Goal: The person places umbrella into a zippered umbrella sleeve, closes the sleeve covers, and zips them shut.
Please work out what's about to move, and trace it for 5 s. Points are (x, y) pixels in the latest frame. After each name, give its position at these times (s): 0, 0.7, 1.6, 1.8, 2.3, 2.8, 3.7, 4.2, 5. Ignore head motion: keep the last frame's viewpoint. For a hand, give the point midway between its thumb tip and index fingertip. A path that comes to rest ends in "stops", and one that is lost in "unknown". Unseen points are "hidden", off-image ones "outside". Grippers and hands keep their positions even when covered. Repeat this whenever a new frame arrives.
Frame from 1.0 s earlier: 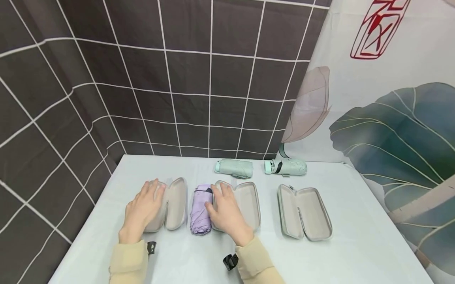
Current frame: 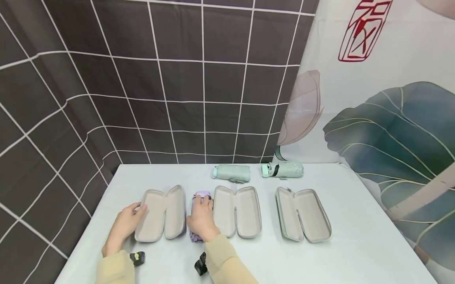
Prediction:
purple folded umbrella: (199, 216) (199, 216) (181, 208) (175, 212) (179, 215) stops
purple zippered umbrella case: (161, 214) (161, 214) (161, 214) (160, 214) (164, 214) (164, 213) (164, 213) (165, 212) (173, 212)
left hand: (144, 205) (144, 202) (144, 202) (145, 202) (145, 201) (146, 201) (145, 200) (147, 197) (167, 194)
right hand: (197, 206) (197, 206) (178, 198) (173, 200) (176, 206) (175, 204) (179, 201) (197, 202) (195, 206)

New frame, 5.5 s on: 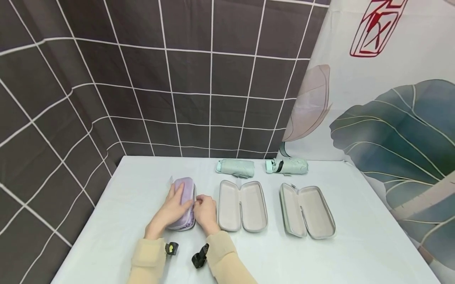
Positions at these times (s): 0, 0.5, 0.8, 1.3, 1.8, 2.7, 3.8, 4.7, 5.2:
left hand: (188, 192) (191, 193) (191, 195) (179, 193) (172, 202) (170, 204) (165, 211) (152, 216) (150, 213)
right hand: (199, 201) (199, 200) (199, 199) (194, 198) (185, 194) (185, 203) (184, 206) (179, 209) (175, 209)

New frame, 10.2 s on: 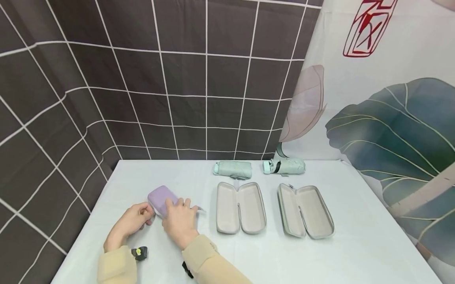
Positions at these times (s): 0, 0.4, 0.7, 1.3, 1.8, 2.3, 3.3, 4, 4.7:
purple zippered umbrella case: (169, 208) (169, 209) (168, 209) (167, 208) (166, 208) (166, 209) (163, 211) (161, 214) (163, 215)
left hand: (153, 216) (154, 215) (154, 213) (153, 214) (153, 213) (153, 214) (150, 215) (146, 218) (143, 219)
right hand: (168, 215) (172, 221) (168, 222) (163, 222) (159, 221) (167, 208) (168, 214) stops

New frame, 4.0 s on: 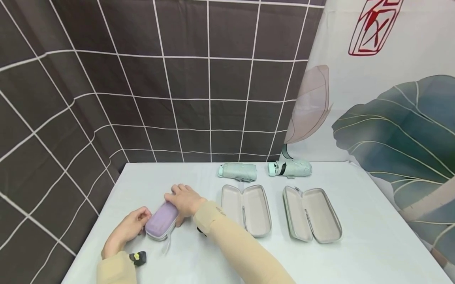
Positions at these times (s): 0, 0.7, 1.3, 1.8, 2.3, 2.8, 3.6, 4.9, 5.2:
purple zippered umbrella case: (166, 216) (168, 217) (174, 212) stops
left hand: (151, 220) (149, 221) (147, 220) (149, 216) (150, 215) (148, 215) (150, 210) (153, 207) (154, 206)
right hand: (173, 215) (175, 215) (178, 214) (180, 213) (180, 217) (178, 217) (178, 218) (172, 222) (174, 226)

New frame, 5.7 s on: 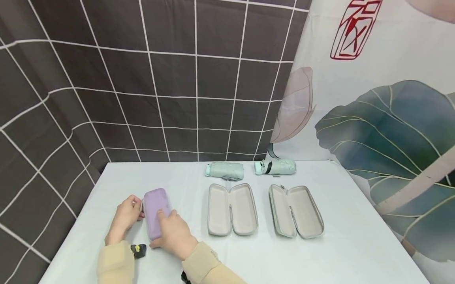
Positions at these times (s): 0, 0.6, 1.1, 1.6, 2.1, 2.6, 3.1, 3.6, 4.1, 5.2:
left hand: (141, 204) (144, 202) (146, 203) (146, 203) (143, 197) (161, 183) (198, 188) (211, 198) (212, 203) (212, 203)
right hand: (156, 229) (152, 230) (150, 230) (151, 230) (161, 229) (194, 195) (224, 177) (232, 174) (228, 170) (225, 169)

